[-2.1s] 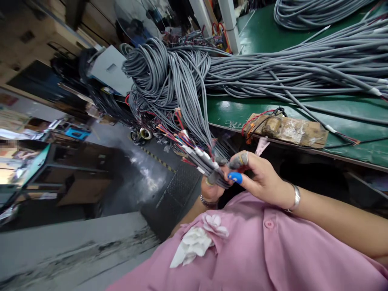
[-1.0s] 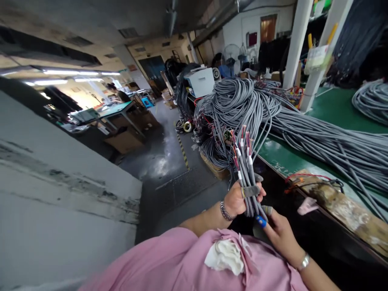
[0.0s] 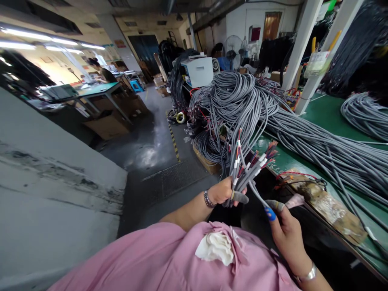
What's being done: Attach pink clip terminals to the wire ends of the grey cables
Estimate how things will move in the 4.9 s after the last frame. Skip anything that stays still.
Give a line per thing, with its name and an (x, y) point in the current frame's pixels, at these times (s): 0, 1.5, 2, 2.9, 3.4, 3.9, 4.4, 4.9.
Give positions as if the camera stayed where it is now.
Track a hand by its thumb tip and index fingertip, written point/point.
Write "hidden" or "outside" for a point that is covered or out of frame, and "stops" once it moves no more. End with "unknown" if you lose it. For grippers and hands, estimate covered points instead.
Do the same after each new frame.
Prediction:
bunch of grey cables with white sleeves: (244, 178) (257, 194) (273, 208) (266, 202) (264, 199) (260, 195) stops
left hand: (248, 200)/(246, 193) (274, 208)/(271, 212) (283, 231)/(277, 230) (280, 221)/(274, 219) (279, 218)/(272, 225) (274, 214)/(269, 224) stops
right hand: (267, 213)/(265, 207) (268, 229)/(264, 224) (281, 221)/(281, 224) (278, 216)/(279, 216) (279, 215)/(278, 218) (278, 214)/(277, 216) (280, 218)/(278, 222) (280, 214)/(278, 216)

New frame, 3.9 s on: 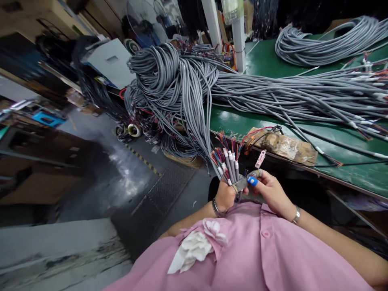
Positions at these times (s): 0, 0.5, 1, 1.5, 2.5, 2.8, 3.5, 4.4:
bunch of grey cables with white sleeves: (230, 171) (230, 169) (232, 170) (231, 170) (229, 169) (232, 170) (236, 170) (241, 159)
left hand: (247, 180)/(248, 190) (246, 178)/(247, 186) (248, 179)/(248, 188) (248, 180)/(247, 189) (246, 179)/(247, 188) (248, 181)/(248, 189) (250, 183)/(247, 192) (254, 176)/(250, 179)
right hand: (250, 179)/(251, 180) (253, 181)/(254, 184) (252, 178)/(252, 179) (252, 179)/(253, 180) (253, 181)/(253, 183) (251, 180)/(251, 180) (256, 177)/(254, 179) (267, 156)/(261, 163)

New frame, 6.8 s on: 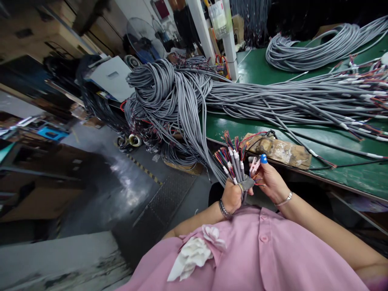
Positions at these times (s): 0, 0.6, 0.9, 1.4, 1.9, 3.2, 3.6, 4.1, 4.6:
bunch of grey cables with white sleeves: (236, 169) (229, 171) (229, 169) (231, 169) (233, 169) (238, 177) (226, 171) (237, 168) (234, 168)
left hand: (252, 181)/(251, 189) (248, 180)/(248, 188) (248, 177)/(249, 188) (249, 178)/(249, 187) (250, 179)/(250, 187) (252, 189)/(251, 195) (246, 182)/(246, 188) (253, 180)/(253, 187) (250, 181)/(250, 187)
right hand: (266, 156)/(252, 163) (260, 160)/(254, 164) (261, 159)/(255, 166) (267, 158)/(254, 166) (263, 157)/(254, 162) (253, 186)/(256, 188) (265, 163)/(261, 170) (265, 156)/(250, 163) (265, 155)/(253, 163)

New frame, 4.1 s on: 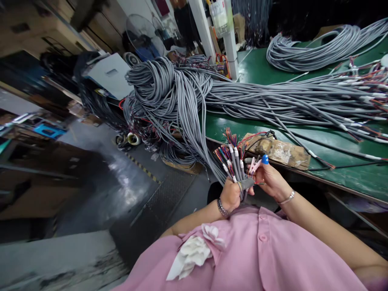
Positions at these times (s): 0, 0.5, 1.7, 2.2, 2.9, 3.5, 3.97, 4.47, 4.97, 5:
bunch of grey cables with white sleeves: (236, 168) (233, 168) (228, 170) (234, 169) (228, 171) (228, 170) (232, 170) (232, 175) (239, 177) (237, 176)
left hand: (252, 180)/(252, 188) (249, 181)/(249, 188) (247, 182)/(248, 190) (250, 181)/(251, 190) (246, 180)/(248, 185) (246, 178)/(248, 185) (248, 180)/(250, 186) (248, 186)/(248, 191) (252, 190)/(250, 196) (250, 188)/(249, 194)
right hand: (265, 157)/(249, 163) (264, 156)/(252, 163) (266, 160)/(255, 169) (265, 157)/(252, 164) (259, 161)/(254, 169) (262, 160)/(254, 167) (262, 157)/(252, 162) (255, 177)/(254, 180) (255, 183)/(254, 186) (257, 182)/(254, 184)

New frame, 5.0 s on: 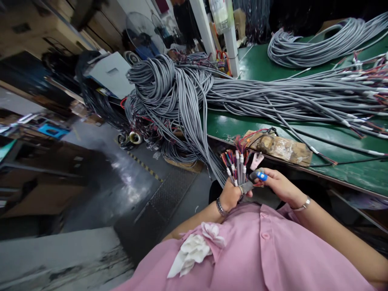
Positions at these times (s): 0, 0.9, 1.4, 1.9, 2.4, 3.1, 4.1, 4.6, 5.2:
bunch of grey cables with white sleeves: (238, 173) (226, 172) (237, 176) (225, 171) (230, 172) (225, 171) (236, 173) (229, 172) (230, 171)
left hand: (252, 184)/(251, 190) (245, 183)/(247, 189) (251, 187)/(251, 193) (243, 179)/(245, 186) (245, 181)/(248, 188) (242, 178)/(244, 186) (249, 185)/(249, 190) (245, 181)/(247, 190) (246, 182)/(248, 191)
right hand: (258, 179)/(256, 180) (252, 179)/(251, 181) (247, 179)/(250, 182) (249, 177)/(250, 180) (249, 176)/(251, 181) (249, 180)/(251, 183) (249, 180)/(251, 184) (249, 179)/(250, 182) (254, 175)/(256, 178)

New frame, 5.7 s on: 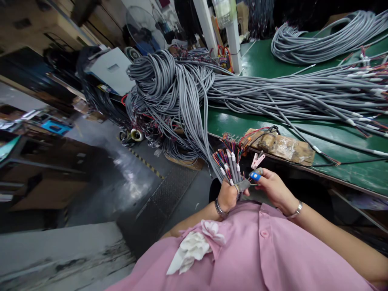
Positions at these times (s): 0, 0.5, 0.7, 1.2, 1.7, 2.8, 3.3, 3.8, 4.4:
bunch of grey cables with white sleeves: (232, 170) (232, 170) (229, 170) (235, 164) (237, 164) (238, 173) (239, 173) (232, 171) (237, 163)
left hand: (248, 182)/(247, 190) (247, 181)/(248, 191) (246, 180)/(248, 189) (251, 177)/(250, 185) (252, 174)/(252, 184) (253, 183)/(251, 193) (253, 184)/(253, 193) (249, 179)/(250, 189) (253, 174)/(251, 182)
right hand: (252, 175)/(255, 178) (251, 176)/(254, 178) (252, 176)/(254, 178) (265, 156)/(256, 164) (264, 154)/(255, 161) (252, 180)/(253, 180) (252, 178)/(253, 180) (256, 175)/(256, 178) (265, 155)/(255, 164)

